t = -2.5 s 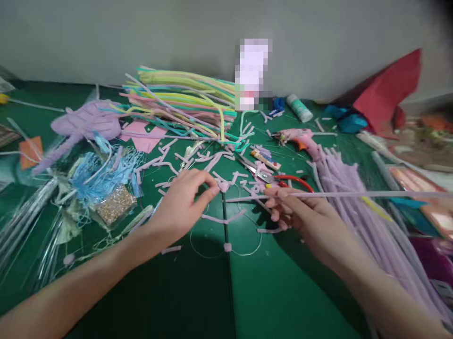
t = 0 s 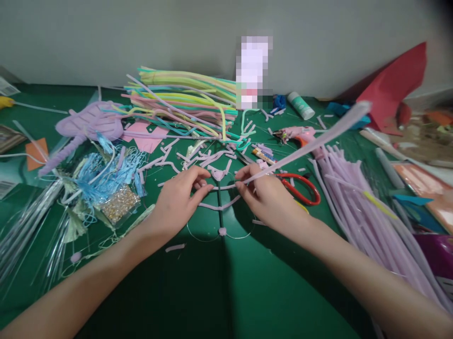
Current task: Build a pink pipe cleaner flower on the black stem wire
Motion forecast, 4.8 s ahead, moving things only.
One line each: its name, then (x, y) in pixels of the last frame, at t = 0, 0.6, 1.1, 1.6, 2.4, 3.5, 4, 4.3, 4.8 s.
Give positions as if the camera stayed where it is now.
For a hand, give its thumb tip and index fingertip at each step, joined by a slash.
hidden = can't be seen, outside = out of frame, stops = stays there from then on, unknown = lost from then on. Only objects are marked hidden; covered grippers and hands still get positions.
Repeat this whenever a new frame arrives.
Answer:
long pink pipe cleaner: (287, 160) (255, 146) (265, 146) (230, 147) (172, 166) (168, 196) (172, 194) (174, 188) (181, 169)
black stem with wire loops and pink pieces: (220, 209) (219, 210) (217, 210) (215, 215) (216, 214) (224, 210) (234, 211) (246, 201) (239, 205)
left hand: (211, 186)/(209, 182) (209, 178)/(206, 172) (211, 176)/(209, 169) (211, 178)/(212, 173) (217, 179)/(215, 181) (207, 194)/(203, 197) (204, 196)/(196, 199) (202, 191)/(194, 193) (197, 169)/(192, 173)
right hand: (241, 184)/(238, 183) (232, 183)/(225, 182) (232, 181)/(223, 183) (225, 178)/(221, 172) (217, 182)/(214, 180) (234, 173)/(238, 176) (250, 177)/(258, 182) (250, 179)/(258, 183) (239, 194)/(244, 195)

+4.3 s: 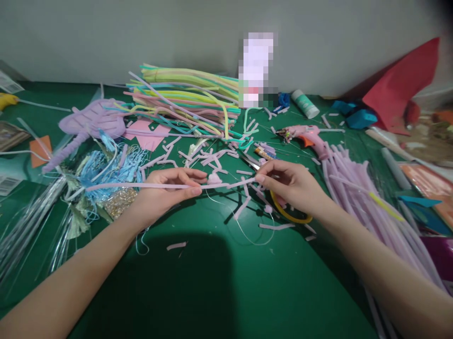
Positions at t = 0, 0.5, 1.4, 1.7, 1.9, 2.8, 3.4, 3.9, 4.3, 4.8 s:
long pink pipe cleaner: (176, 186) (183, 167) (160, 193) (158, 213) (161, 205) (171, 181) (177, 188) (180, 204) (183, 203) (179, 200)
black stem with wire loops and pink pieces: (248, 200) (241, 204) (216, 228) (221, 233) (220, 232) (208, 227) (209, 236) (209, 233) stops
left hand: (204, 190)/(195, 191) (199, 168)/(194, 171) (218, 197)/(218, 198) (220, 203)/(219, 207) (223, 201)/(215, 204) (221, 193)/(208, 179) (221, 202)/(218, 191) (217, 213)/(208, 212) stops
right hand: (252, 177)/(260, 182) (241, 193)/(246, 194) (229, 198)/(228, 199) (237, 194)/(235, 200) (237, 199)/(236, 197) (244, 193)/(239, 192) (229, 194)/(230, 193) (233, 216)/(237, 206) (248, 204)/(236, 206) (243, 199)/(241, 206)

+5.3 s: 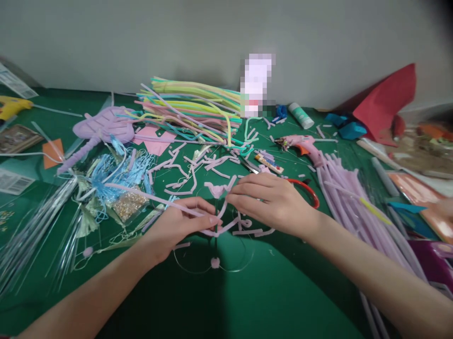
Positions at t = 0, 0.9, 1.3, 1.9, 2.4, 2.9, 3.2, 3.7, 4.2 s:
long pink pipe cleaner: (184, 208) (181, 191) (185, 219) (194, 224) (197, 217) (191, 219) (195, 220) (201, 194) (197, 193)
black stem with wire loops and pink pieces: (216, 234) (221, 218) (219, 219) (225, 225) (230, 224) (228, 230) (232, 233) (239, 239) (227, 217)
left hand: (223, 219)/(214, 217) (187, 176)/(195, 187) (208, 188)/(208, 213) (231, 200)/(221, 234) (211, 206)/(212, 188) (223, 206)/(218, 202) (216, 183)/(224, 179) (190, 169)/(190, 172) (211, 198)/(204, 207)
right hand: (233, 203)/(229, 202) (217, 184)/(222, 182) (212, 188)/(218, 184) (214, 188)/(220, 186) (218, 186)/(224, 185) (216, 189)/(220, 190) (221, 189)/(223, 188) (229, 190)/(226, 187) (229, 176)/(229, 177)

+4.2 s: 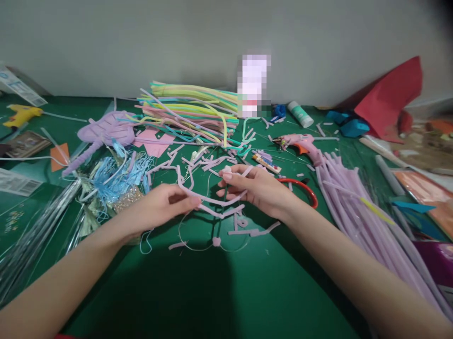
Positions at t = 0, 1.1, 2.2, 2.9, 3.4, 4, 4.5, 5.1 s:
long pink pipe cleaner: (191, 194) (190, 192) (192, 180) (192, 176) (196, 170) (195, 170) (194, 167) (193, 174)
black stem with wire loops and pink pieces: (221, 217) (225, 207) (222, 206) (223, 215) (222, 210) (221, 206) (222, 207) (224, 218)
left hand: (205, 198)/(200, 207) (222, 201)/(222, 202) (229, 199)/(226, 200) (223, 182)/(223, 185) (213, 167)/(217, 180) (207, 164)/(218, 178) (205, 164)/(213, 167) (224, 185)/(218, 178)
right hand: (221, 176)/(223, 178) (220, 193)/(225, 201) (217, 192)/(222, 197) (229, 177)/(228, 188) (235, 173)/(233, 181) (241, 167)/(241, 178) (238, 170)/(240, 181) (228, 167)/(228, 173)

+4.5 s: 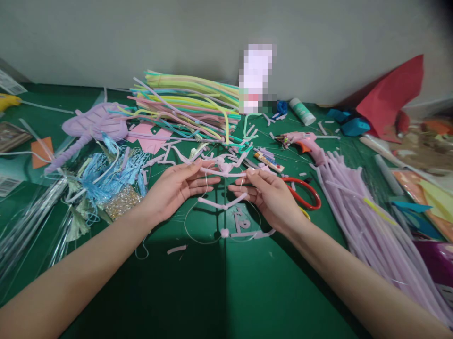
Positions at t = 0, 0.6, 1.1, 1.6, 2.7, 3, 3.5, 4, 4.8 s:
long pink pipe cleaner: (195, 165) (193, 173) (194, 175) (194, 174) (194, 176) (195, 175) (195, 175) (196, 177) (197, 180)
black stem with wire loops and pink pieces: (225, 208) (227, 219) (228, 222) (228, 226) (227, 230) (227, 229) (227, 227) (229, 236) (229, 234)
left hand: (206, 162)/(215, 165) (227, 185)/(220, 177) (231, 189)/(221, 181) (230, 190)/(225, 184) (232, 197)/(227, 196) (232, 196)/(226, 196) (232, 195)/(227, 195) (231, 195)/(227, 198) (235, 200)/(228, 198)
right hand: (242, 168)/(244, 181) (230, 166)/(230, 172) (232, 180)/(234, 183) (228, 193)/(229, 188) (229, 193)/(237, 171) (231, 187)/(240, 171) (228, 193)/(232, 195) (230, 196)/(231, 202) (231, 204)/(233, 201)

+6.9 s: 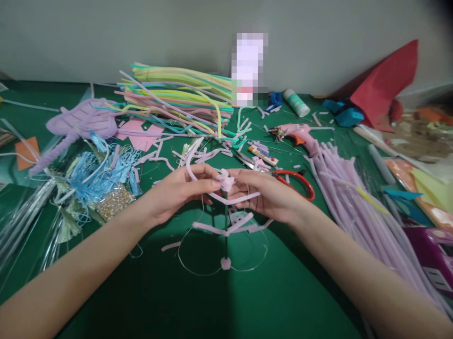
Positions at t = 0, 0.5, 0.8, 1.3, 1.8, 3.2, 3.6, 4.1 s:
long pink pipe cleaner: (192, 174) (189, 175) (197, 187) (192, 180) (193, 180) (186, 175) (183, 177) (194, 185)
left hand: (225, 186)/(218, 184) (222, 174)/(215, 180) (215, 174)/(215, 187) (222, 193)/(216, 193) (223, 195)/(216, 190) (217, 176)/(209, 163) (212, 175)/(212, 170) (220, 199)/(214, 195)
right hand: (227, 174)/(226, 178) (227, 174)/(225, 190) (231, 166)/(229, 191) (224, 200)/(226, 196) (221, 198)/(228, 193) (220, 201)/(219, 182) (224, 193)/(223, 184) (223, 198)/(224, 183)

